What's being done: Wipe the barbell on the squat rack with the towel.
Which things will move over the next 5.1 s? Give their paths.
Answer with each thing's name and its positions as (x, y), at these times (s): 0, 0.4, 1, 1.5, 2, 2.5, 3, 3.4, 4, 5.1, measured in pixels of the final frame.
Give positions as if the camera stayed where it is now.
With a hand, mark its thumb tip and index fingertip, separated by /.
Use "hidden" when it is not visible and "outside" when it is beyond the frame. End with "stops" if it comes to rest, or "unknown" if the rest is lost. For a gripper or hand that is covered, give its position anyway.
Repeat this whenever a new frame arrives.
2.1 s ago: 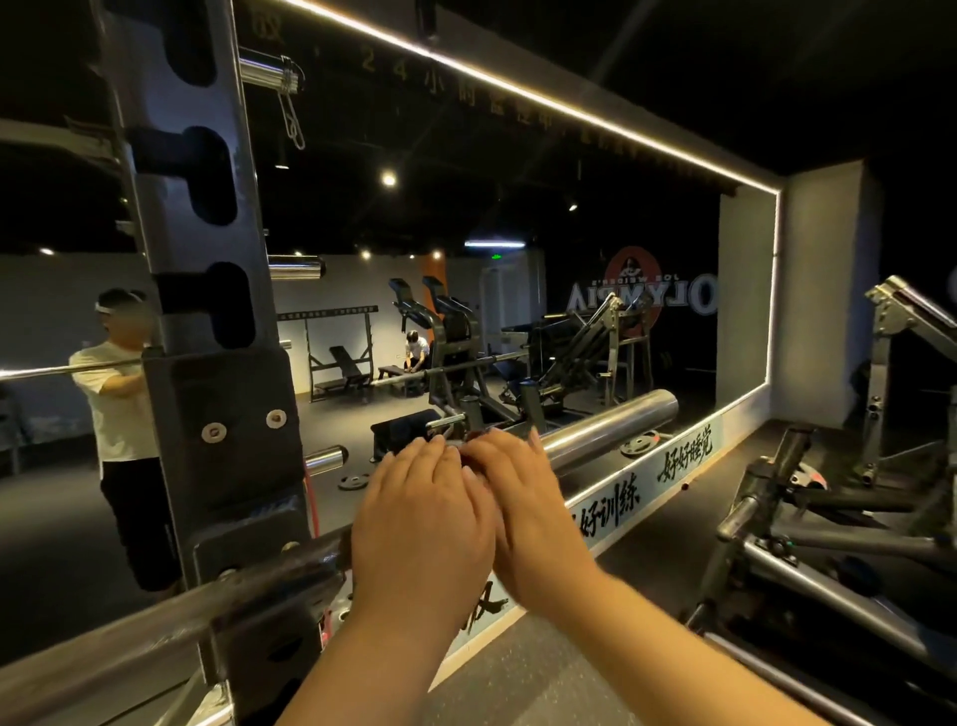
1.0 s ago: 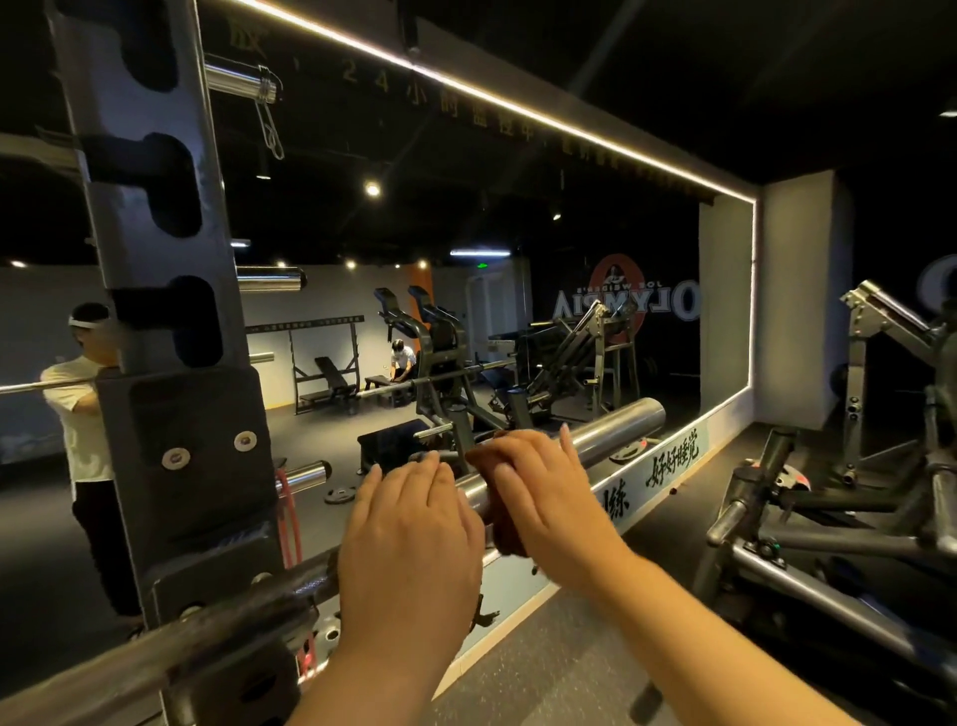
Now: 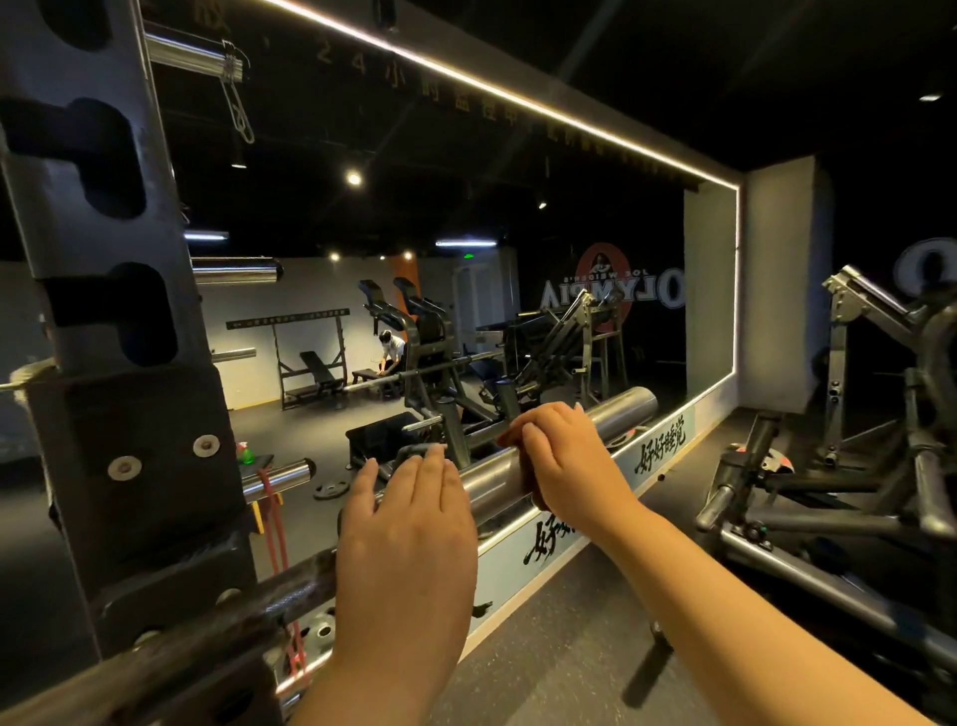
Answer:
reddish-brown towel: (529, 457) (542, 457) (542, 457) (548, 441) (543, 455) (547, 449) (587, 432) (597, 433) (628, 417) (542, 438)
left hand: (468, 506)/(464, 430) (473, 517)/(462, 448) (472, 505)/(477, 424) (462, 510)/(469, 445) (468, 505)/(470, 426) (474, 509)/(481, 417) stops
right hand: (530, 420)/(511, 434) (542, 420)/(520, 427) (550, 434)/(528, 424) (556, 431)/(537, 419) (547, 436)/(529, 421) (548, 424)/(529, 426) (580, 400)/(566, 418) (594, 401)/(575, 408) (622, 379)/(609, 401) (546, 427)/(522, 429)

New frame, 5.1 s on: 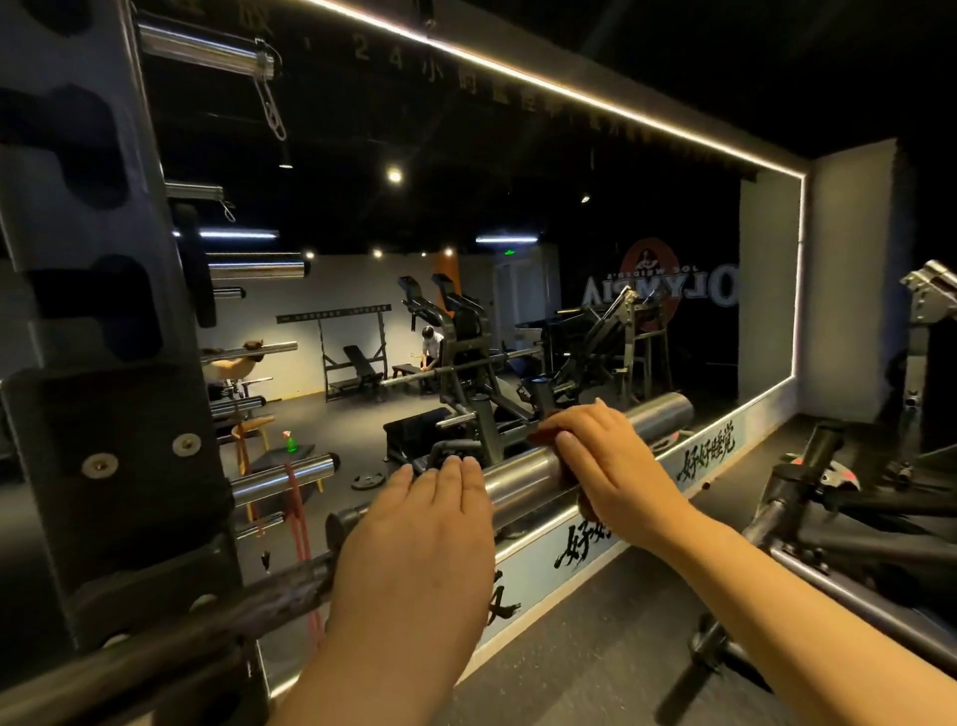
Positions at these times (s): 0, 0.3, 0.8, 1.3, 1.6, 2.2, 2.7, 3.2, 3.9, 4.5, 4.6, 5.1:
reddish-brown towel: (556, 446) (656, 429) (548, 480) (391, 493) (327, 638) (268, 643) (218, 631) (216, 605) (98, 654) outside outside outside
left hand: (477, 511)/(484, 416) (486, 501)/(486, 415) (474, 527)/(469, 447) (431, 626)/(427, 561) (265, 709)/(263, 586) (31, 725)/(60, 600) (29, 667)/(72, 556) (45, 638)/(71, 660) outside/(42, 668) outside outside outside
right hand: (560, 435)/(536, 435) (650, 387)/(633, 397) (548, 432)/(533, 422) (410, 467)/(387, 482) (274, 607)/(232, 579) (111, 590)/(100, 607) (70, 613)/(41, 592) (186, 484)/(139, 533) (140, 528)/(94, 559) outside outside outside

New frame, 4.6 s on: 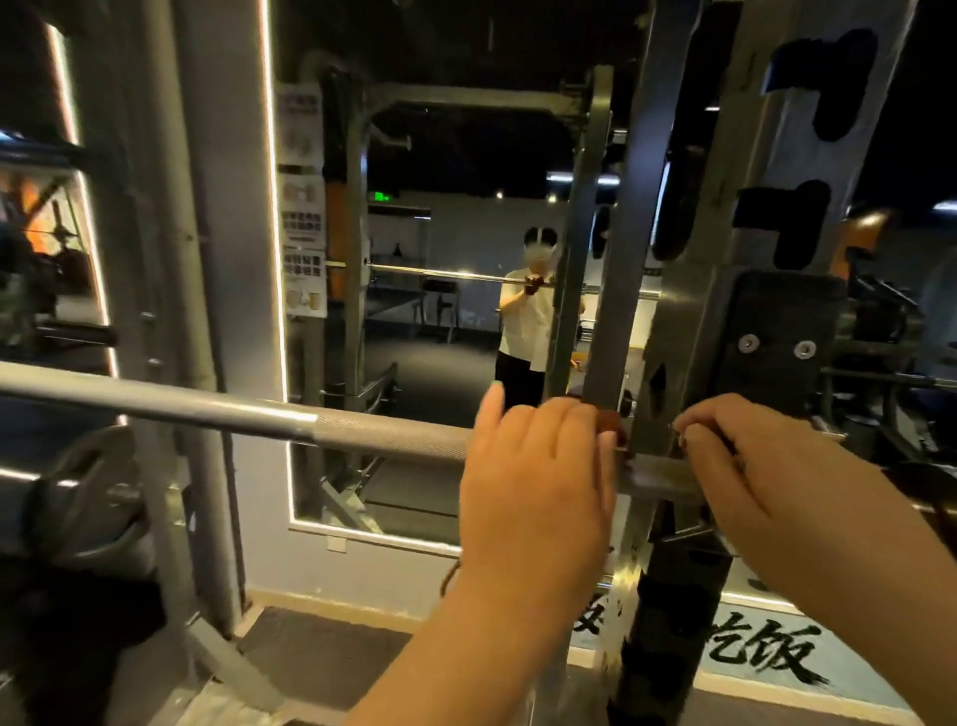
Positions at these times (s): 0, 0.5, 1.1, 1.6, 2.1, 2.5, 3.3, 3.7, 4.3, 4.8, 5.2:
reddish-brown towel: (598, 431) (510, 423) (389, 408) (252, 387) (134, 368) (44, 353) (21, 356) outside outside outside outside
left hand: (600, 431)/(591, 428) (503, 424)/(511, 418) (369, 414)/(394, 393) (223, 390)/(256, 371) (96, 371)/(145, 357) (4, 359)/(55, 344) outside/(23, 346) outside outside outside outside
right hand: (684, 434)/(663, 442) (605, 451)/(580, 455) (436, 421)/(448, 438) (314, 403)/(345, 433) (229, 393)/(263, 423) (166, 395)/(184, 417) outside/(26, 371) outside outside outside outside

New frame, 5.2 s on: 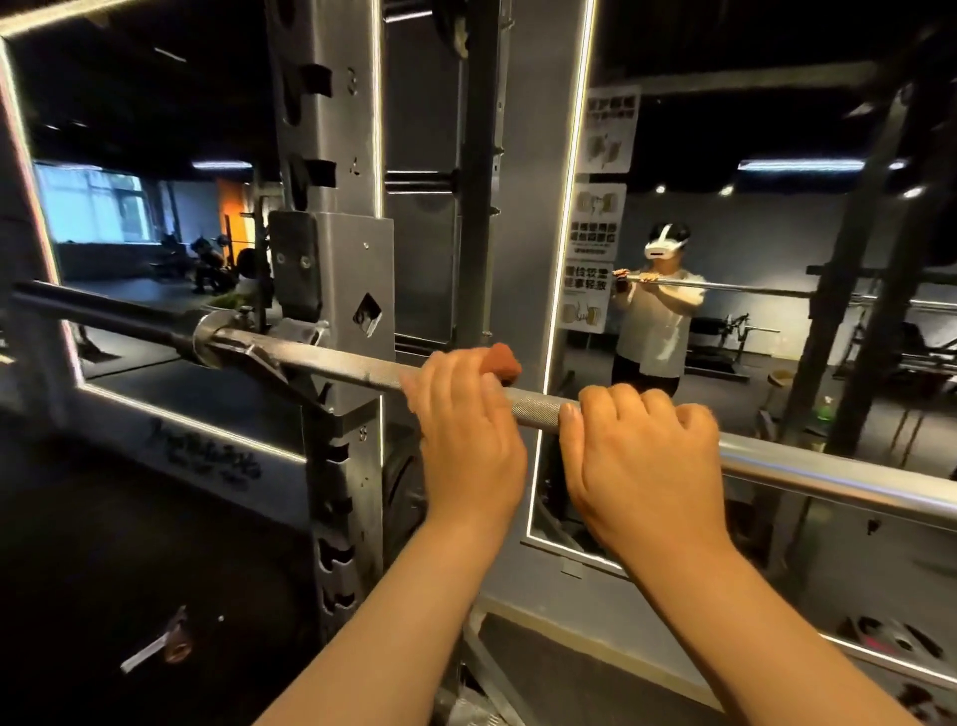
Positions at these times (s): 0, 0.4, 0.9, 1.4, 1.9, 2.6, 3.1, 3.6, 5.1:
reddish-brown towel: (493, 367) (458, 361) (394, 353) (360, 355) (396, 345) (564, 391) (241, 678) hidden hidden
left hand: (484, 375)/(509, 364) (444, 370)/(471, 353) (376, 364)/(395, 343) (336, 359)/(360, 337) (371, 344)/(397, 341) (555, 406)/(560, 369) (202, 657)/(262, 605) unknown
right hand: (577, 401)/(598, 430) (534, 410)/(549, 415) (442, 384)/(468, 377) (387, 366)/(413, 381) (467, 407)/(496, 377) (593, 468)/(593, 401) (208, 682)/(248, 561) unknown

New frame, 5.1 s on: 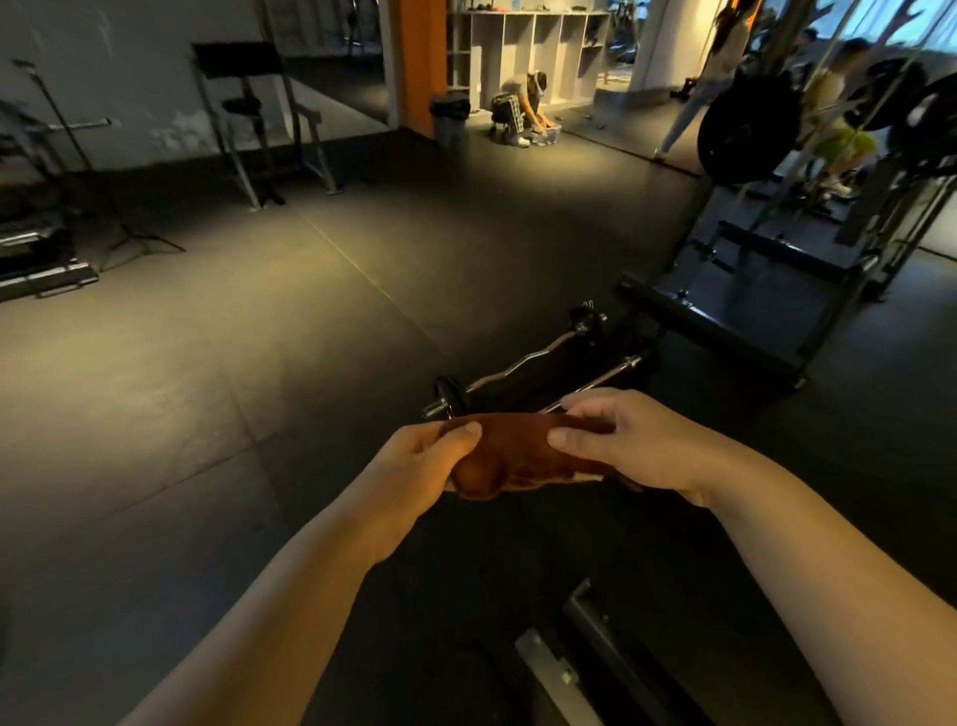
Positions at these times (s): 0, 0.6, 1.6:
reddish-brown towel: (523, 452) (557, 592) (594, 615)
left hand: (477, 431)/(491, 430) (531, 613)/(524, 576) (584, 629)/(567, 616)
right hand: (550, 432)/(542, 427) (590, 578)/(573, 561) (617, 599)/(609, 574)

